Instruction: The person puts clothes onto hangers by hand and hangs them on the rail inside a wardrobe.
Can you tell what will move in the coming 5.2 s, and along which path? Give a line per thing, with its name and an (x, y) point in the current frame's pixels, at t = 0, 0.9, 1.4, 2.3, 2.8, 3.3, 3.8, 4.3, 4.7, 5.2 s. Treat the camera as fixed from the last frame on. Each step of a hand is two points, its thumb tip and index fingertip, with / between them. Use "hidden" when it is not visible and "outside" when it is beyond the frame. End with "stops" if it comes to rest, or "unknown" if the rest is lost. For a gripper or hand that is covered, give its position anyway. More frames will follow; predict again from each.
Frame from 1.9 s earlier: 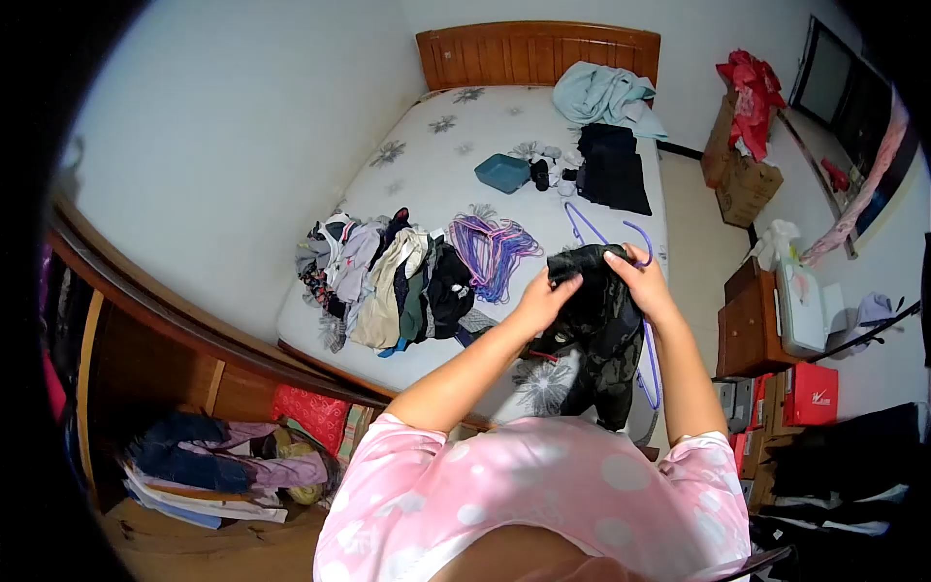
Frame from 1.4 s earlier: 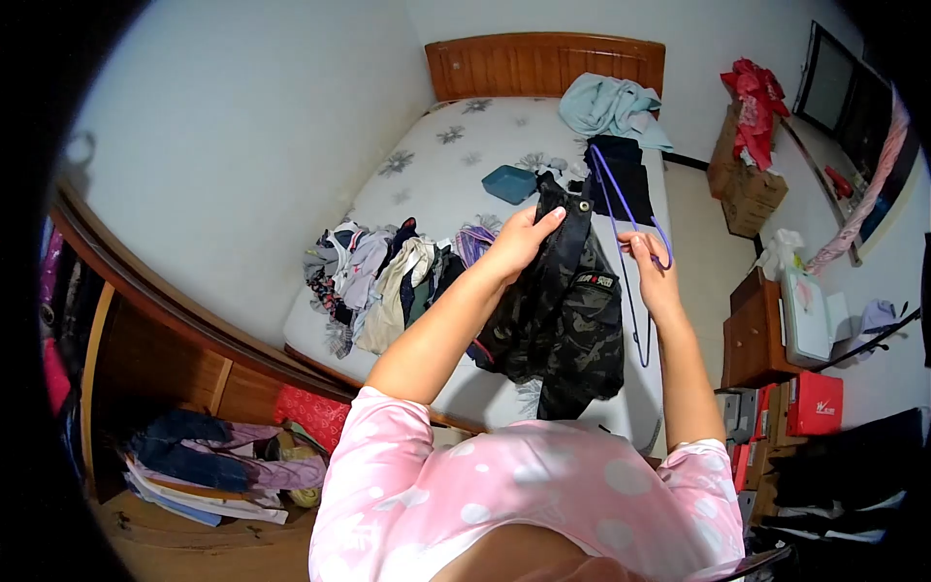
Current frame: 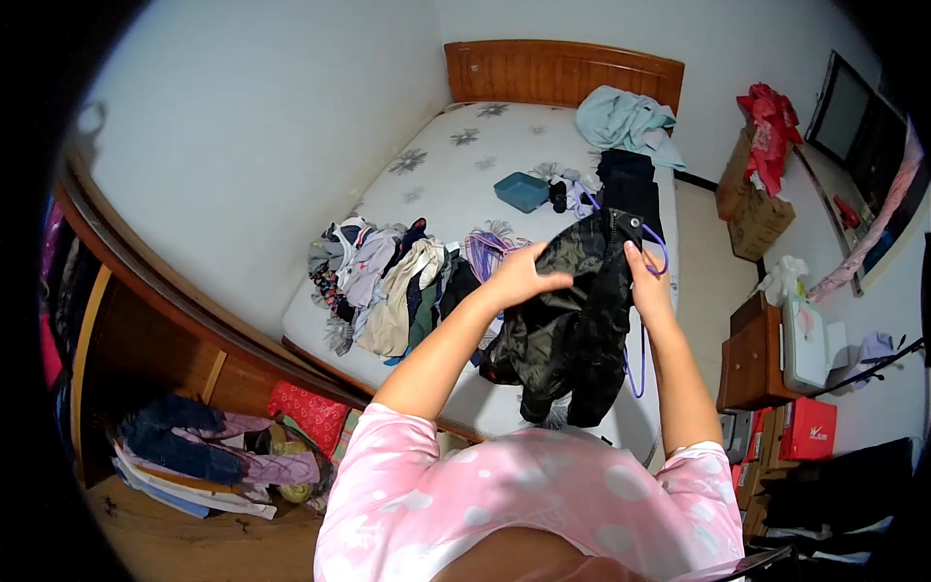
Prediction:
dark camouflage jacket: (573, 320) (554, 330) (537, 319) (578, 329) (580, 361) (557, 340) (544, 338) (552, 326) (544, 317) (541, 324)
purple hanger: (637, 262) (672, 278) (610, 315) (632, 320) (617, 330) (540, 300) (527, 302) (508, 278) (494, 255) (473, 268)
left hand: (567, 279)/(557, 256) (517, 261)/(527, 267) (505, 290)/(520, 270) (566, 304)/(572, 282) (598, 342)/(589, 316) (520, 292)/(492, 289) (514, 301)/(481, 299) (485, 268)/(452, 277) (490, 260)/(458, 269) (482, 279)/(457, 281)
right hand: (629, 243)/(634, 269) (688, 277)/(679, 274) (641, 327)/(635, 317) (609, 312)/(607, 297) (593, 316)/(597, 301) (667, 300)/(665, 294) (582, 294)/(581, 288) (640, 291)/(631, 291) (617, 318)/(623, 311) (624, 309)/(633, 268)

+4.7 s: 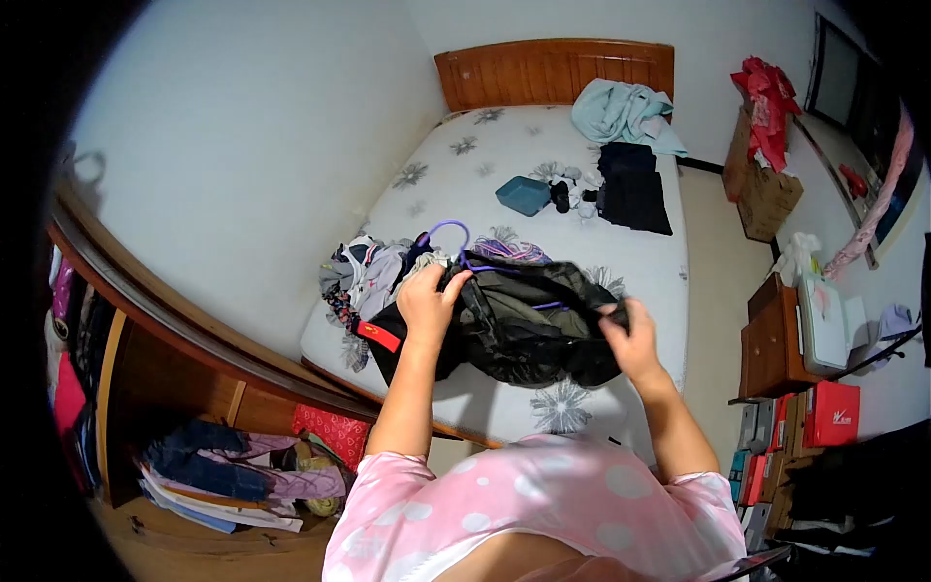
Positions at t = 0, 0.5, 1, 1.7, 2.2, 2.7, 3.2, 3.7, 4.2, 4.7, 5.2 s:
dark camouflage jacket: (524, 326) (526, 330) (540, 359) (556, 354) (601, 369) (626, 413) (611, 407) (603, 415) (606, 405) (597, 399) (597, 399)
purple hanger: (473, 268) (454, 281) (505, 297) (565, 292) (633, 325) (657, 352) (634, 328) (620, 327) stops
left hand: (467, 273)/(438, 285) (461, 294)/(440, 297) (509, 321)/(487, 314) (462, 310)/(454, 312) (501, 363)/(478, 320) (540, 379)/(556, 383) (550, 366)/(549, 369) (537, 372)/(535, 371) (510, 357)/(511, 356) (467, 319)/(470, 317) (450, 311)/(453, 310)
right hand: (599, 322)/(606, 313) (605, 311)/(610, 269) (556, 327)/(570, 324) (631, 321)/(643, 313) (694, 377)/(703, 358) (688, 402)/(695, 398) (663, 345)/(673, 354) (660, 339)/(661, 329) (643, 345)/(642, 337) (557, 314)/(557, 309) (504, 290)/(506, 282)

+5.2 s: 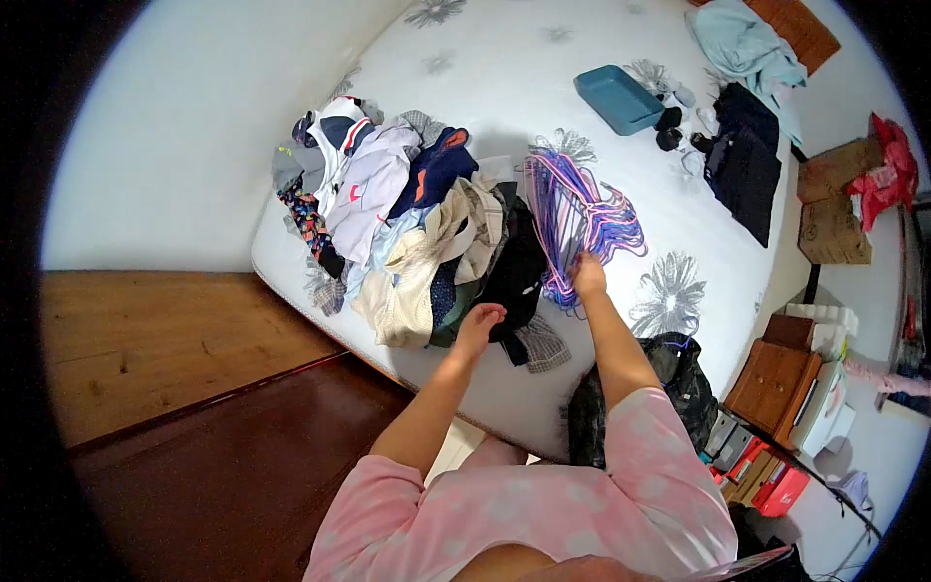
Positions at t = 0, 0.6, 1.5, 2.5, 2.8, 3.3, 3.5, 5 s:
pale pinkish-white hanger: (585, 226) (587, 218) (576, 251) (527, 399) (549, 400) (568, 420) (580, 432) (732, 541)
beige checked shirt: (415, 269) (415, 269) (415, 269) (415, 269) (402, 269) (433, 303) (430, 311) (631, 487)
left hand: (497, 312)/(501, 308) (504, 313)/(509, 312) (466, 288)/(465, 279) (435, 311)/(440, 309) (422, 259)/(402, 242) (472, 332)/(467, 333) (482, 361)/(477, 361) (707, 524)/(715, 517)
right hand: (574, 269)/(580, 254) (589, 260)/(591, 249) (634, 304)/(635, 307) (569, 379)/(557, 385) (585, 387)/(574, 392) (607, 416)/(594, 416) (604, 423)/(589, 423) (729, 549)/(725, 534)

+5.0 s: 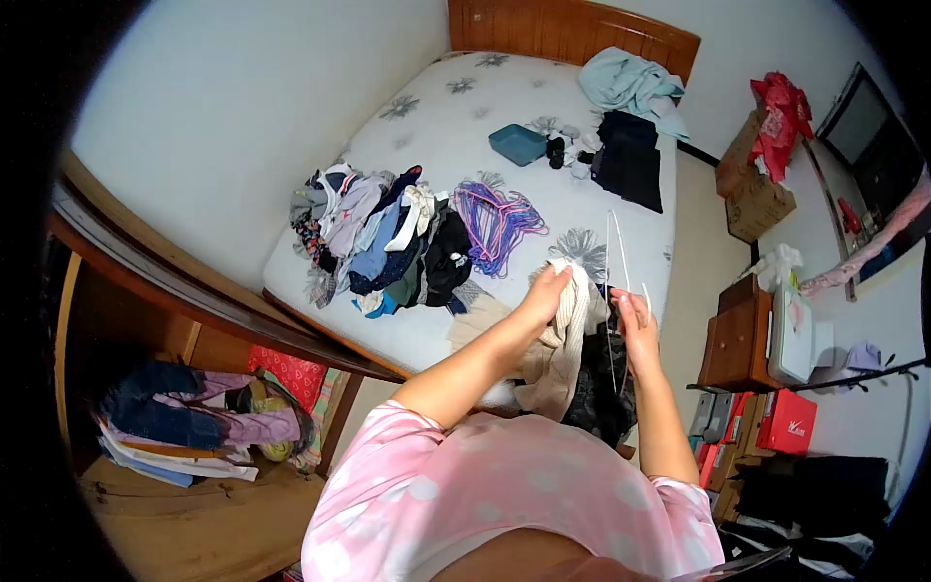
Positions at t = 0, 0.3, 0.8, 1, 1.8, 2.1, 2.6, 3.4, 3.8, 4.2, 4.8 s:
pale pinkish-white hanger: (623, 295) (626, 288) (615, 281) (620, 290) (669, 256) (682, 319) (633, 339) (666, 340) (682, 332) (629, 305) (580, 263)
beige checked shirt: (545, 346) (551, 344) (558, 340) (562, 340) (570, 313) (533, 318) (540, 323) (559, 330) (566, 344) (550, 326) (521, 305)
left hand: (569, 269)/(581, 271) (575, 277)/(598, 277) (586, 303)/(595, 292) (577, 315)/(563, 288) (574, 259)/(584, 263) (546, 249)/(559, 251) (579, 286)/(585, 266) (579, 296)/(576, 281) (631, 344)/(622, 318) (615, 304)/(598, 282) (566, 263)/(552, 266)
right hand: (621, 299)/(613, 296) (589, 326)/(616, 303) (621, 310)/(625, 305) (627, 304)/(628, 304) (676, 280)/(672, 270) (707, 332)/(705, 317) (637, 343)/(640, 302) (647, 338)/(643, 317) (680, 338)/(677, 293) (745, 307)/(726, 288) (584, 355)/(584, 339)

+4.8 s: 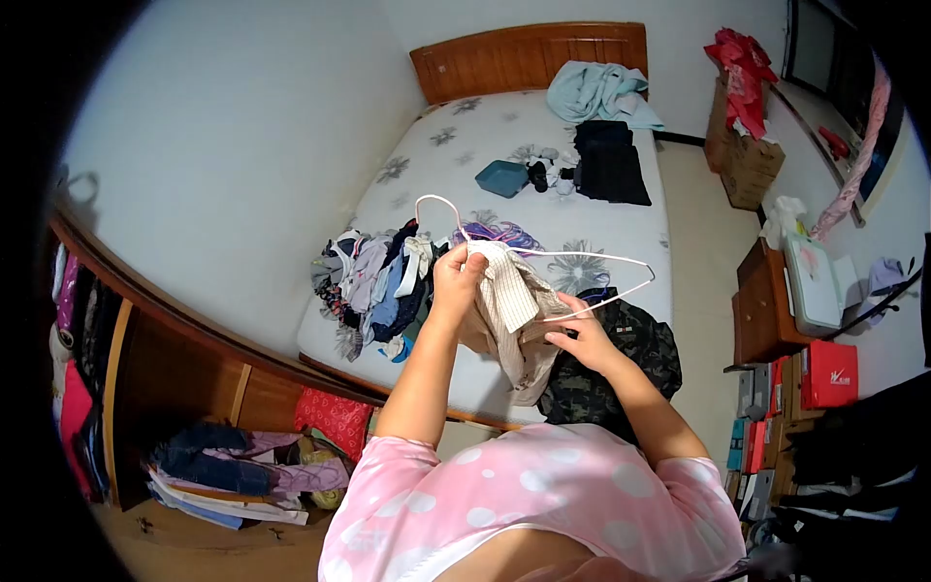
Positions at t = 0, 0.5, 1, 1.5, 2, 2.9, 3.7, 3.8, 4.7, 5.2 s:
pale pinkish-white hanger: (502, 252) (472, 254) (482, 254) (442, 253) (530, 278) (564, 252) (563, 219) (604, 223) (691, 287) (642, 291)
beige checked shirt: (515, 317) (522, 327) (520, 324) (504, 323) (523, 349) (540, 343) (500, 360) (512, 373) (619, 405) (613, 362)
left hand: (482, 252)/(486, 261) (467, 259)/(465, 274) (476, 270)/(453, 274) (438, 269)/(436, 275) (496, 300)/(493, 294) (485, 290)/(477, 284) (405, 317)/(404, 307) (415, 336)/(412, 324) (559, 400)/(569, 400) (563, 365)/(561, 373)
right hand: (549, 338)/(547, 324) (605, 311)/(592, 290) (623, 310)/(599, 289) (586, 299)/(588, 265) (551, 300)/(551, 293) (595, 275)/(591, 269) (641, 308)/(647, 312) (672, 334)/(677, 335) (720, 389)/(724, 399) (682, 324)/(684, 334)

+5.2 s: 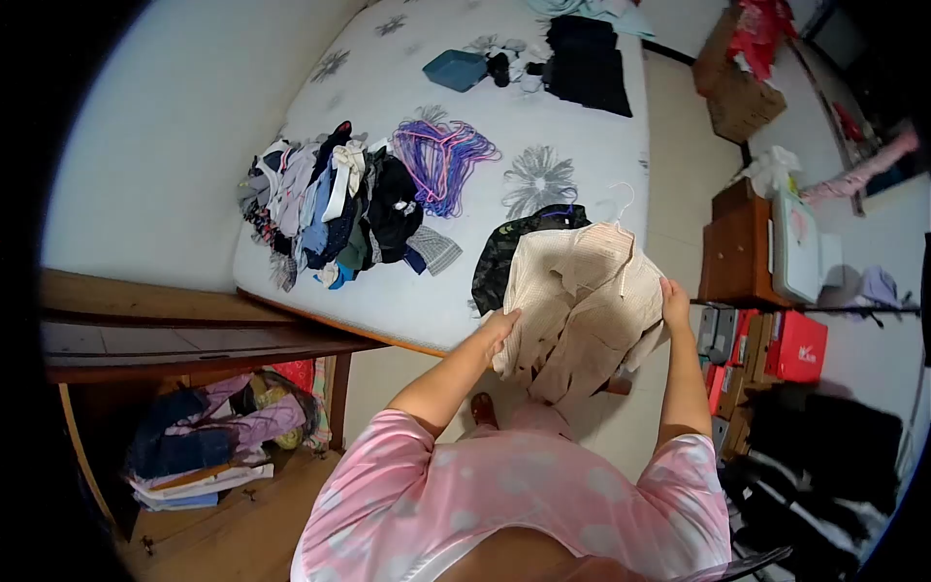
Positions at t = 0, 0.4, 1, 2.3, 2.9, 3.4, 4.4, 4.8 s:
pale pinkish-white hanger: (617, 221) (562, 210) (564, 209) (564, 209) (564, 209) hidden hidden hidden
beige checked shirt: (579, 308) (553, 293) (547, 282) stops
pink hanger: hidden hidden (442, 135) (419, 141) (400, 133) (341, 176) (347, 192) (347, 194)
left hand: (519, 308)/(517, 313) (497, 299)/(493, 298) (477, 275)/(475, 267) (372, 220)/(377, 218) (363, 220)/(367, 217) (294, 201)/(311, 200) (312, 208)/(311, 205) (344, 205)/(348, 192)
right hand: (664, 277)/(663, 286) (610, 239)/(617, 250) (613, 239)/(618, 231) (442, 189)/(451, 191) (447, 165)/(445, 168) (441, 194)/(437, 197) (405, 187)/(402, 198) (393, 186)/(390, 186)

